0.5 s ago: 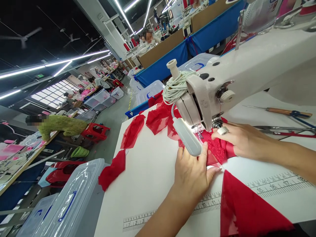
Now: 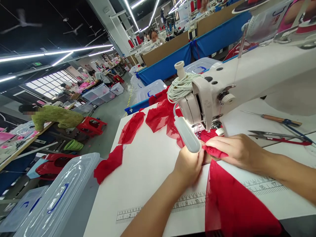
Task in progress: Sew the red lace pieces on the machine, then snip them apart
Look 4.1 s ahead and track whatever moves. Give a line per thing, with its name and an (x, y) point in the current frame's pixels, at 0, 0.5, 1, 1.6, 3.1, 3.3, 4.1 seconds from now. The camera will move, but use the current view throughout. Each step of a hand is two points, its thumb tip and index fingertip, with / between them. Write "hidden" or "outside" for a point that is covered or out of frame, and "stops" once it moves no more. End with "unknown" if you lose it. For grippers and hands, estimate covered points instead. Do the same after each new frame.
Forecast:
red lace piece: (210, 142) (205, 139) (207, 138) (204, 135) (205, 140) (205, 140) (207, 141)
red lace piece: (235, 203) (235, 203) (237, 182) (228, 177) (219, 179) stops
left hand: (200, 150)/(208, 152) (202, 149)/(205, 152) (207, 149)/(209, 147) (202, 150)/(205, 150) (197, 153)/(202, 160) (196, 152)/(202, 161) (197, 153)/(205, 158)
right hand: (215, 149)/(205, 147) (212, 147)/(207, 148) (208, 148)/(206, 143) (209, 149)/(210, 148) (212, 152)/(211, 156) (212, 152)/(211, 156) (224, 149)/(218, 156)

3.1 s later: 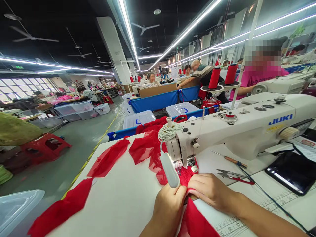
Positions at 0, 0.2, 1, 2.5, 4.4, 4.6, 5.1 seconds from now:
red lace piece: (185, 176) (185, 176) (188, 178) (182, 178) (183, 172) stops
red lace piece: (197, 223) (197, 223) (197, 223) outside outside outside outside
left hand: (178, 191)/(182, 200) (178, 190)/(182, 200) (178, 191)/(185, 197) outside/(190, 194) (203, 217)/(184, 182) (201, 215)/(183, 180) (205, 220)/(186, 184)
right hand: (190, 189)/(190, 194) (190, 189)/(190, 194) (201, 187)/(196, 195) unknown

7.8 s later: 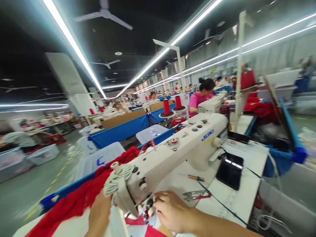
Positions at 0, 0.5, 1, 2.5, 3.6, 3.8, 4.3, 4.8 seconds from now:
red lace piece: (154, 232) outside outside outside outside outside outside outside
right hand: (157, 213)/(151, 214) (157, 215)/(151, 212) outside outside outside outside outside outside

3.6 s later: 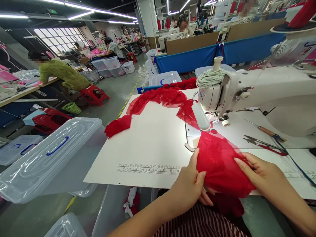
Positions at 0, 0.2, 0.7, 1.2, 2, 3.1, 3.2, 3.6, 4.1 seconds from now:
red lace piece: (221, 166) (222, 167) (210, 166) (215, 169) (216, 169) (223, 169) (223, 169) (218, 165) (220, 166)
left hand: (205, 174)/(196, 153) (207, 172)/(211, 167) (220, 154)/(212, 156) (208, 147)/(207, 154) (206, 146)/(203, 147) (198, 142)/(209, 143) (197, 141)/(207, 145) (194, 134)/(197, 139) (202, 143)/(205, 136)
right hand: (237, 158)/(233, 162) (237, 162)/(232, 157) (224, 170)/(214, 167) (221, 153)/(222, 152) (217, 145)/(216, 145) (213, 142)/(201, 140) (214, 142)/(202, 139) (215, 145)/(202, 141) (217, 141)/(202, 137)

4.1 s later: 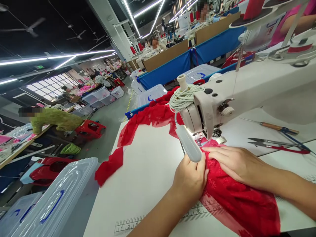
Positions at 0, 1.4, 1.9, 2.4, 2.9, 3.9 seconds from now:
red lace piece: (238, 196) (236, 194) (234, 191) (233, 191) (234, 193) (235, 190)
left hand: (205, 167)/(206, 154) (200, 162)/(203, 157) (197, 161)/(201, 154) (202, 161)/(201, 153) (207, 168)/(205, 171) (223, 187)/(208, 155)
right hand: (222, 158)/(204, 157) (221, 155)/(206, 153) (219, 153)/(207, 155) (217, 152)/(204, 150) (215, 159)/(204, 152) (227, 158)/(210, 156)

